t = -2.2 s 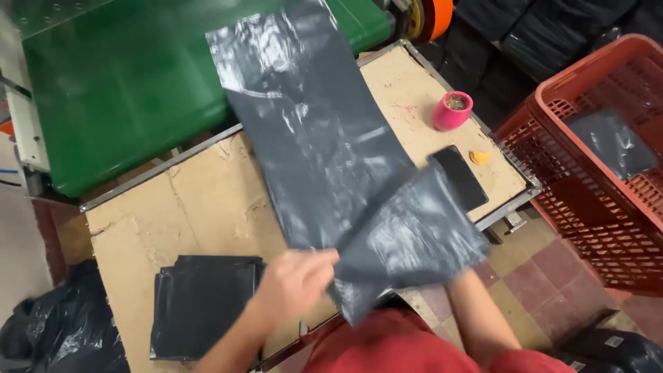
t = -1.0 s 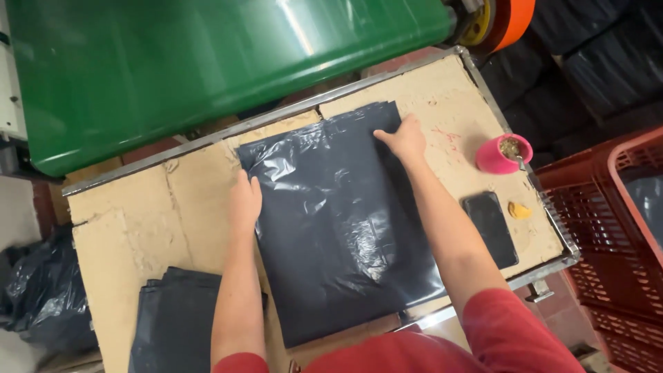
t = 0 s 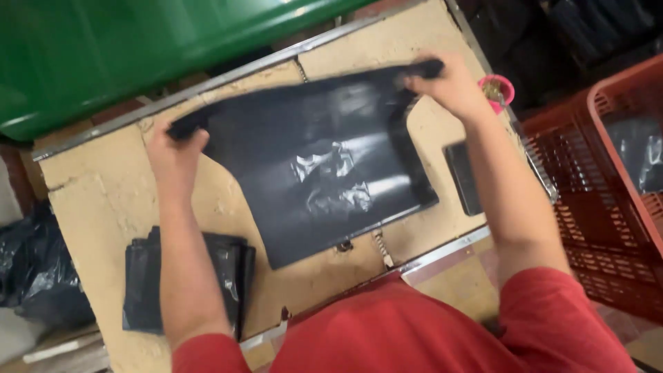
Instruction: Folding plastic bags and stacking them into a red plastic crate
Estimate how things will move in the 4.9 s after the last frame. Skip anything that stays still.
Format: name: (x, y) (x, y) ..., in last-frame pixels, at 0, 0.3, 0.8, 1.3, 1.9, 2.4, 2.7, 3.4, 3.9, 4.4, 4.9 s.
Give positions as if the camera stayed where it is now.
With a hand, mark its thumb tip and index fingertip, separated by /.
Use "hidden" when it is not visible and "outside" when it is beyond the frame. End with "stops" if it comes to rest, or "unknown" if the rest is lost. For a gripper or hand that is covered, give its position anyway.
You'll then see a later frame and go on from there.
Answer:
black plastic bag: (326, 161) (334, 190) (335, 185) (381, 194) (406, 204) (313, 245) (325, 282) (185, 285) (182, 279) (205, 305) (524, 237)
folded black plastic bag: (186, 282) (186, 282) (186, 282) (186, 282) (186, 282) (185, 294) (202, 276) hidden hidden hidden hidden
left hand: (206, 135)/(193, 122) (260, 234)/(271, 232) (300, 258)/(295, 254) (344, 156)/(354, 191) (364, 197)/(360, 192) (141, 290)/(125, 288) (119, 290)/(130, 289) (120, 305)/(117, 303) (166, 288)/(121, 286) (185, 289)/(169, 275) (503, 262)/(469, 207)
right hand: (401, 84)/(408, 75) (426, 183)/(416, 184) (360, 240)/(348, 220) (402, 244)/(393, 246) (422, 220)/(421, 221) (332, 237)/(335, 223) (325, 274)/(326, 259) (216, 288)/(224, 277) (206, 356)/(188, 334) (220, 307)/(220, 244) (556, 256)/(564, 243)

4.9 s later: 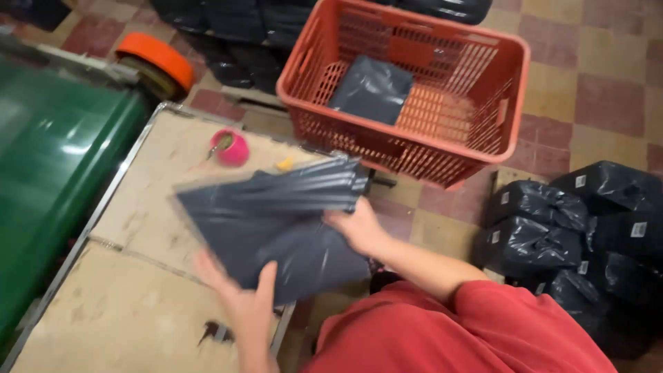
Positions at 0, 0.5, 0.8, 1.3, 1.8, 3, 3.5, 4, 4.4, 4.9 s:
black plastic bag: (280, 230) (382, 67) (377, 89) (372, 89) stops
black plastic bag: hidden hidden hidden hidden hidden hidden hidden hidden (3, 167) (71, 177)
left hand: (268, 264)/(206, 255) (342, 77)/(336, 79) (339, 91)/(331, 95) (342, 85)/(339, 89) (332, 243)/(335, 239) (252, 343)/(254, 336) (62, 335)/(70, 333) outside/(2, 367) outside unknown
right hand: (330, 213)/(329, 199) (401, 67)/(406, 67) (390, 90)/(396, 90) (381, 94)/(400, 105) (314, 150)/(317, 143) (281, 163)/(283, 160) outside (112, 209)/(111, 222) (120, 201)/(119, 206) (167, 338)/(112, 339)

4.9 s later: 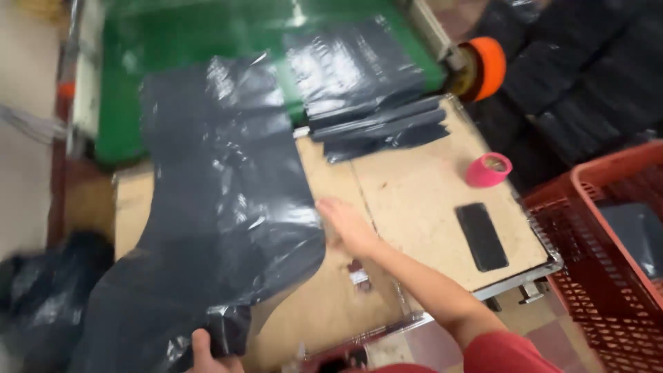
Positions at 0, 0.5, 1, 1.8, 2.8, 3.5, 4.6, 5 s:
black plastic bag: (210, 162) outside (200, 266) (203, 250) (217, 250) (228, 217) (183, 304) (165, 311)
right hand: (335, 241)/(320, 206) (351, 336)/(351, 326) (329, 248)/(335, 244) (303, 203)/(302, 197) (276, 176)/(285, 172) (272, 156)/(270, 136) (331, 292)/(313, 289) (226, 334)/(227, 288)

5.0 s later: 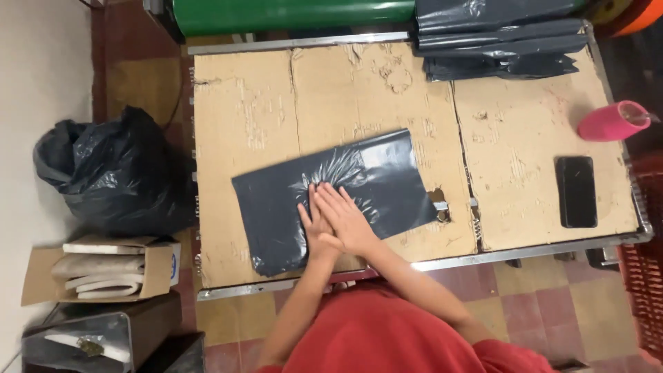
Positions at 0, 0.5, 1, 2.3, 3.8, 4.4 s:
black plastic bag: (331, 200) (332, 197) (335, 196) hidden (262, 185) (262, 185)
black plastic bag: (502, 37) (502, 37) (502, 37) (502, 37) (573, 203) (493, 86)
left hand: (338, 213)/(326, 186) (326, 198)/(303, 170) (312, 276)/(303, 273) (440, 100)/(450, 81) (497, 360)/(491, 353) outside
right hand: (320, 235)/(321, 193) (327, 183)/(331, 147) (333, 272)/(320, 241) (487, 130)/(474, 131) (582, 322)/(568, 304) (528, 90)/(524, 87)

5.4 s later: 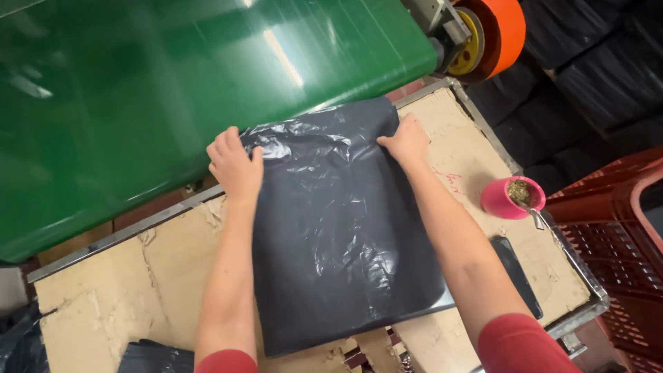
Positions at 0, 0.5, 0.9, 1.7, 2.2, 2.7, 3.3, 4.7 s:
black plastic bag: (337, 228) (332, 217) (342, 271) (349, 318) (405, 345) (424, 319) outside outside
left hand: (259, 152)/(239, 131) (362, 225)/(353, 202) (238, 213)/(281, 214) (316, 358)/(308, 357) (360, 271)/(374, 306) (375, 283)/(359, 271) outside outside
right hand: (378, 140)/(405, 126) (378, 130)/(385, 122) (417, 262)/(416, 254) (364, 370)/(343, 331) outside/(418, 368) (448, 330)/(445, 325) outside outside

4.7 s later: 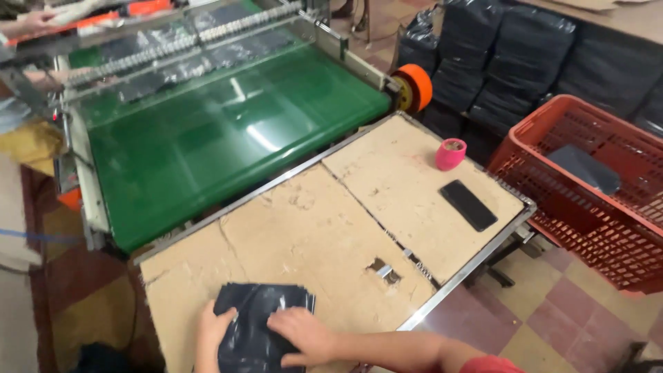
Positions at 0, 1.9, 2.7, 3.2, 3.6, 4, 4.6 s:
black plastic bag: (261, 326) (566, 176) (571, 169) (588, 133) hidden hidden hidden
black plastic bag: hidden hidden hidden (191, 98) (191, 98) (206, 146) (252, 241)
black plastic bag: hidden hidden hidden (280, 63) (280, 63) (300, 96) (345, 159)
left hand: (236, 309)/(229, 306) (483, 252)/(474, 245) (551, 154)/(527, 145) (347, 214)/(355, 224) (227, 213)/(238, 218) (224, 213)/(229, 210) (275, 369)/(291, 368)
right hand: (283, 364)/(272, 324) (576, 194)/(578, 201) (566, 184)/(572, 199) (494, 207)/(484, 222) (341, 157)/(337, 167) (342, 140)/(342, 153) (352, 248)/(341, 269)

